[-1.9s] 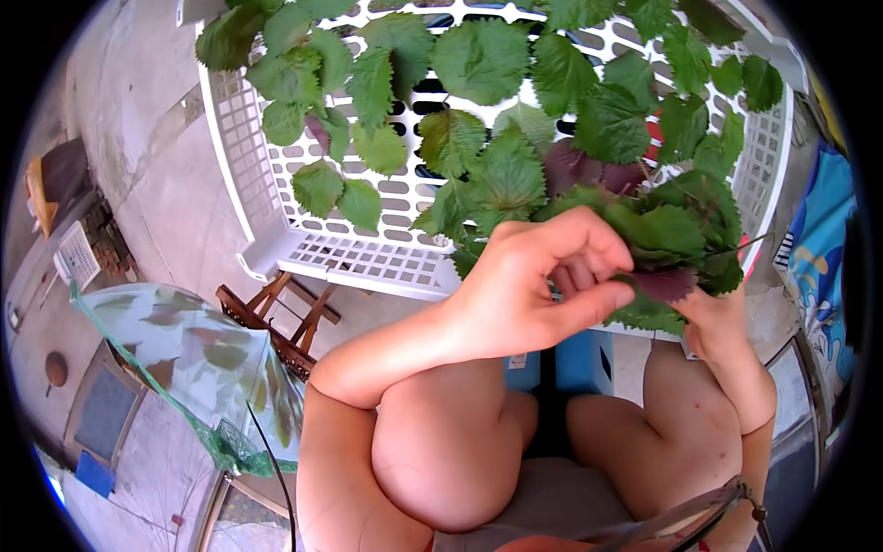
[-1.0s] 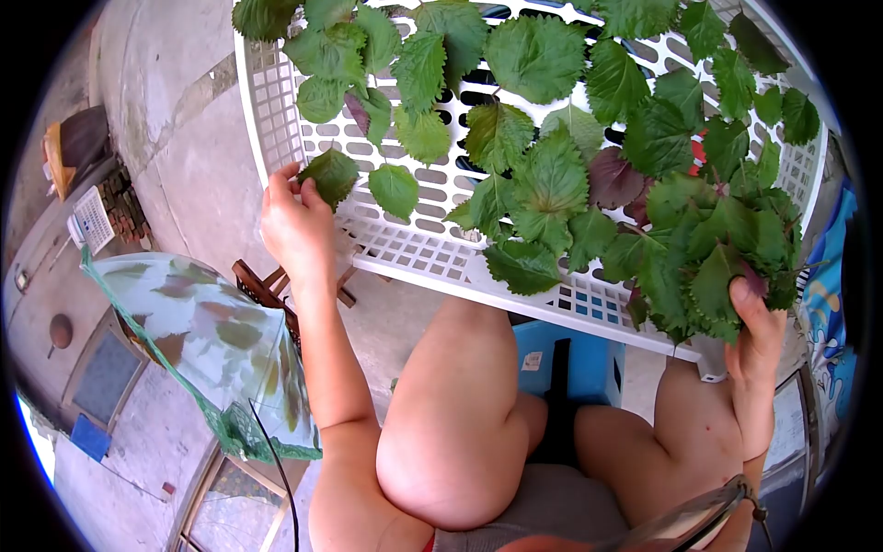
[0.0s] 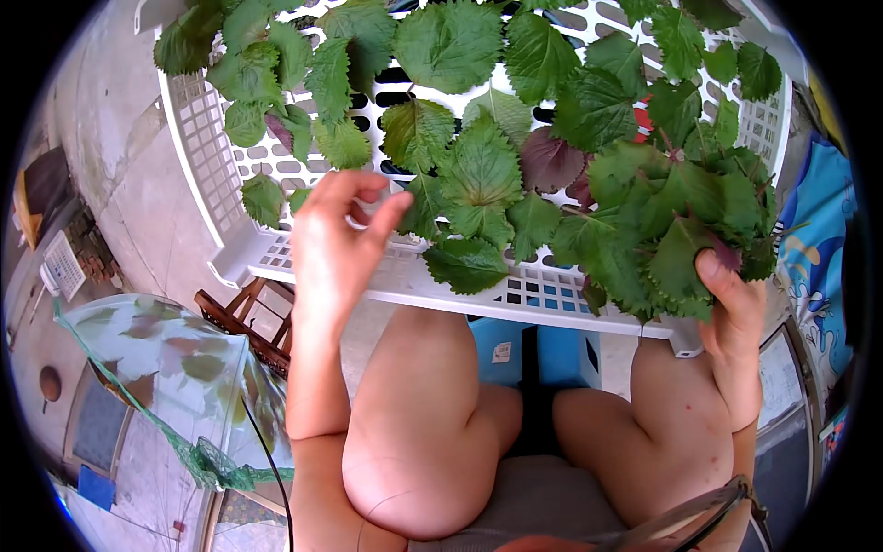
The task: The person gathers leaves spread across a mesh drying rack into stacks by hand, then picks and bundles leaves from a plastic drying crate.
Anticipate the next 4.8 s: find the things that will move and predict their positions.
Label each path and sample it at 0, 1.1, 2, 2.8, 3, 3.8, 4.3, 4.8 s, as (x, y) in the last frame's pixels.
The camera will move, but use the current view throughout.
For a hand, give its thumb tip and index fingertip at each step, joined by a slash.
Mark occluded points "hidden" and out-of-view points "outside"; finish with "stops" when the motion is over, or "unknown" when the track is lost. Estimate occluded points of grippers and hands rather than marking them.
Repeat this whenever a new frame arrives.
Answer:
stack of perilla leaves: (679, 224) (677, 225) (634, 243) (647, 235) (650, 234) (670, 237) (675, 231) (686, 224)
serrated green leaf: (425, 204) (378, 203) (620, 322) hidden hidden hidden hidden hidden
small green and purple leaf: hidden (422, 213) (422, 213) (469, 231) (580, 281) hidden hidden hidden
round green leaf: (466, 264) (466, 264) (466, 264) (466, 264) (466, 264) (466, 264) (479, 263) (395, 218)
left hand: (393, 199)/(372, 189) (353, 199)/(358, 202) (587, 301)/(582, 273) (452, 250)/(460, 258) (557, 303)/(575, 302) (436, 248)/(429, 227) (446, 252)/(445, 234) (376, 234)/(374, 228)
right hand: (702, 262)/(705, 206) (702, 259)/(703, 202) (641, 322)/(638, 234) (653, 277)/(658, 209) (653, 268)/(654, 204) (693, 267)/(672, 200) (708, 253)/(681, 190) (722, 250)/(689, 186)

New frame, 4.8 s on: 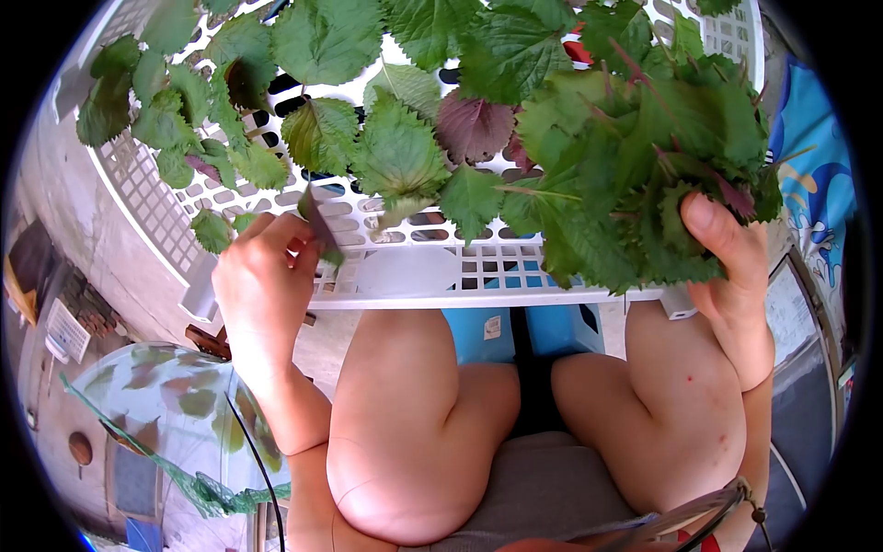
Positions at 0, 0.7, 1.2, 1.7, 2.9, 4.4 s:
stack of perilla leaves: (648, 172) (663, 168) (656, 204) (627, 198) (664, 176) (668, 172)
round green leaf: (320, 228) (333, 200) stops
small pointed green leaf: (472, 200) (469, 201) (618, 300) (596, 292) hidden hidden
large green leaf with purple underside: (400, 152) (400, 152) (400, 152) (400, 152) (388, 171) (488, 210)
left hand: (312, 246)/(305, 242) (449, 211)/(458, 201) (569, 294)/(564, 286) (556, 271)/(542, 244) (370, 252)/(338, 246) (429, 129)/(405, 83)
right hand: (701, 204)/(648, 123) (712, 200)/(664, 112) (638, 249)/(629, 188) (607, 292)/(616, 178) (687, 234)/(673, 152) (696, 220)/(672, 140)

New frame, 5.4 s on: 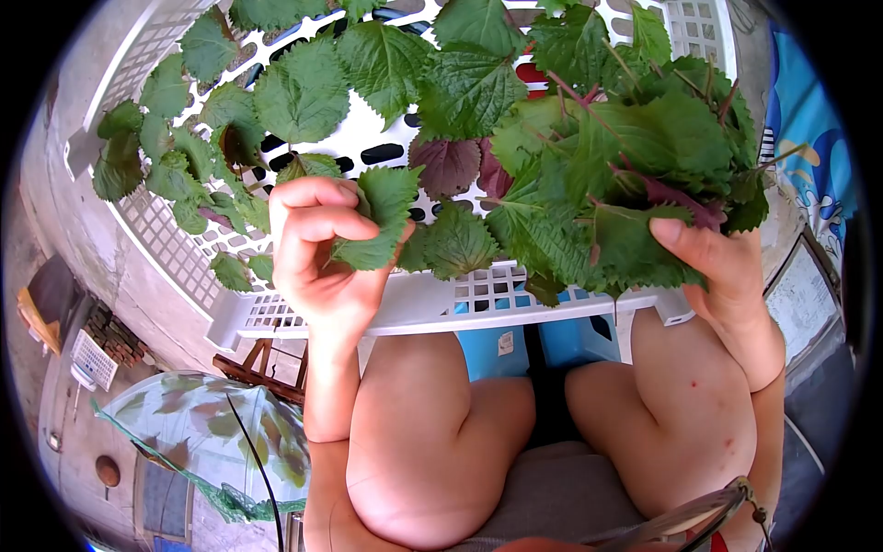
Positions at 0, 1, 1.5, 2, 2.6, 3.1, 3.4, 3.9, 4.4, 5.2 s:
stack of perilla leaves: (632, 177) (632, 174) (618, 205) (610, 203) (633, 167) (629, 176) (618, 184) (622, 183) (597, 199) (628, 200)
pale green leaf: (378, 214) (415, 238) (538, 282) hidden hidden hidden hidden hidden hidden hidden
round purple and green leaf: (446, 164) (446, 164) (446, 164) (446, 164) (439, 164) (347, 202) (435, 244) (480, 247) (516, 347) (600, 282)
left hand: (404, 234)/(364, 220) (393, 269)/(376, 266) (540, 289)/(521, 269) (467, 239)/(443, 211) (421, 178)/(398, 167) (348, 227)/(331, 226) (406, 288)/(424, 313) (460, 293)/(492, 326) (517, 363)/(534, 398) (563, 337)/(571, 315)
right hand: (658, 227)/(645, 149) (652, 227)/(642, 156) (617, 279)/(616, 158) (601, 279)/(610, 170) (650, 218)/(646, 140) (652, 225)/(634, 137) (627, 230)/(619, 163) (623, 238)/(622, 165) (621, 259)/(613, 162) (604, 290)/(601, 172)

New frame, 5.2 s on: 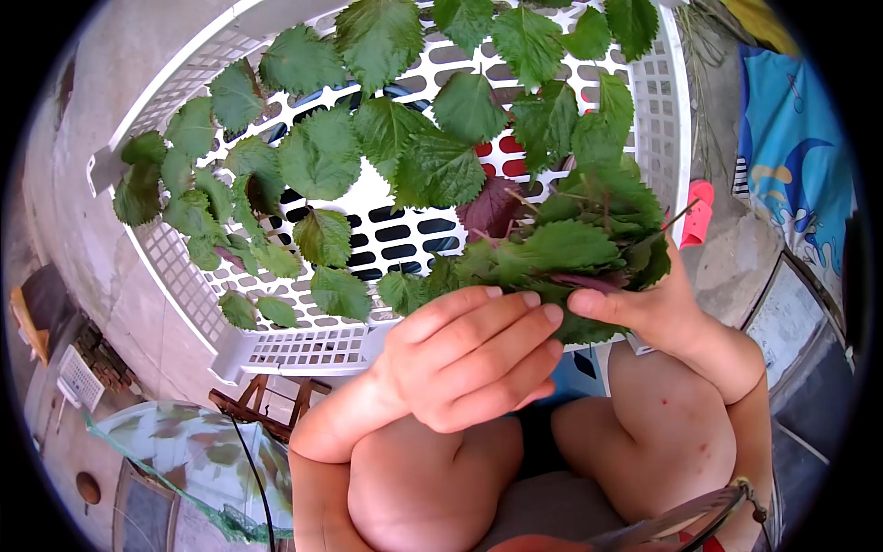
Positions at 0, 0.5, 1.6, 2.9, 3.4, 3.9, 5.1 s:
stack of perilla leaves: (586, 248) (592, 239) (672, 202) (665, 203) (640, 220) (661, 200) (690, 182)
smooth dark green leaf with purple underside: (469, 108) (469, 108) (469, 108) (497, 230) (640, 277) hidden hidden
left hand: (538, 361)/(542, 341) (415, 237)/(408, 215) (451, 146)/(435, 106) (464, 260)/(476, 266) (609, 263)/(628, 258) (489, 212)/(481, 191) (457, 204)/(460, 171)
right hand: (569, 321)/(565, 227) (605, 269)/(589, 195) (699, 232)/(675, 153) (682, 234)/(667, 165) (639, 288)/(636, 200) (684, 216)/(665, 165) (734, 197)/(704, 160)

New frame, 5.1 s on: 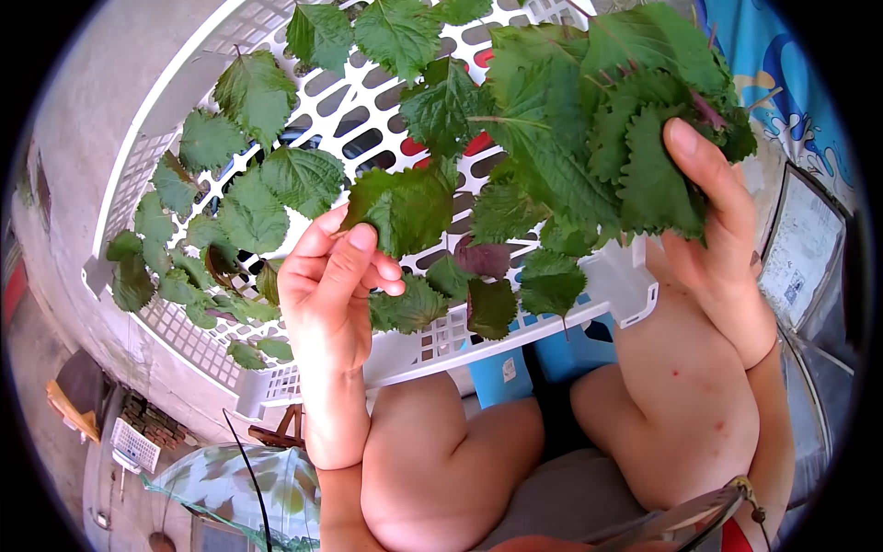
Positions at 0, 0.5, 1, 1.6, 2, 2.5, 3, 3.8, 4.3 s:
stack of perilla leaves: (614, 124) (609, 140) (603, 151) (579, 169) (533, 220) (540, 213) (581, 183) (591, 179) (591, 181)
deep purple and green leaf: (400, 210) (421, 210) (414, 205) stops
small green leaf: (448, 277) (448, 277) (449, 274) (418, 293) (518, 322) hidden hidden hidden hidden
small dark olive leaf: (491, 306) (491, 306) (491, 306) hidden hidden hidden hidden (491, 309) (474, 318)
left hand: (350, 237)/(349, 202) (393, 258)/(406, 228) (438, 279)/(434, 266) (411, 331)/(410, 323) (490, 314)/(495, 299) (436, 275)/(425, 256) (486, 284)/(479, 262) (476, 355)/(486, 360) (458, 372)/(469, 363)
right hand: (679, 127)/(629, 89) (686, 123)/(628, 96) (691, 122)/(636, 100) (628, 158)/(593, 110) (535, 280)/(512, 171) (539, 281)/(516, 160) (598, 176)/(558, 97) (630, 166)/(580, 94) (617, 157)/(574, 87)

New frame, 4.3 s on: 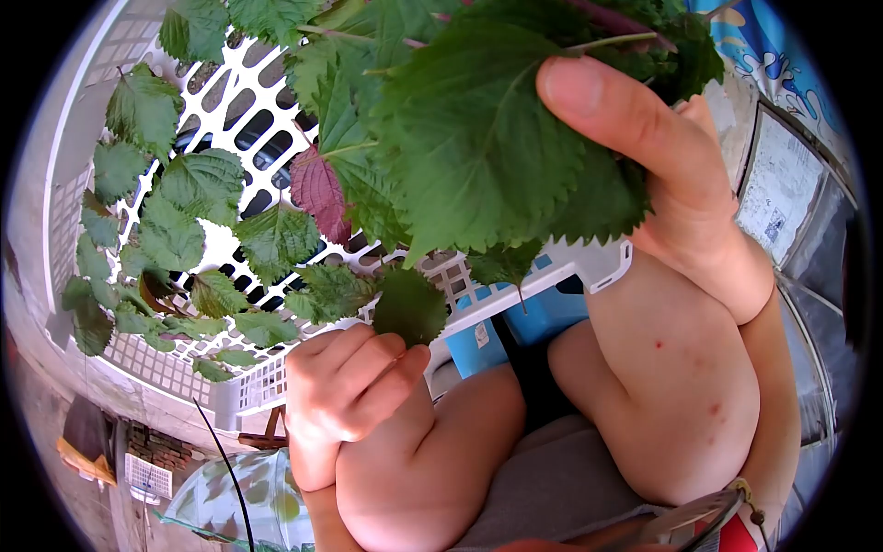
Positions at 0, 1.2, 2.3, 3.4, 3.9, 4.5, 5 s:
stack of perilla leaves: (510, 117) (500, 122) hidden (436, 134) (382, 148) (351, 199) (391, 190)
large green leaf with purple underside: (333, 291) (333, 291) (342, 288) (321, 362) (381, 303) (366, 317) (408, 332)
left hand: (404, 366)/(410, 358) (403, 345)/(408, 337) (328, 307)/(312, 300) (291, 359)/(267, 336) (334, 328)/(290, 289) (371, 316)/(290, 285) (382, 319)/(333, 318)
right hand: (543, 72)/outside (584, 59)/(483, 13) unknown

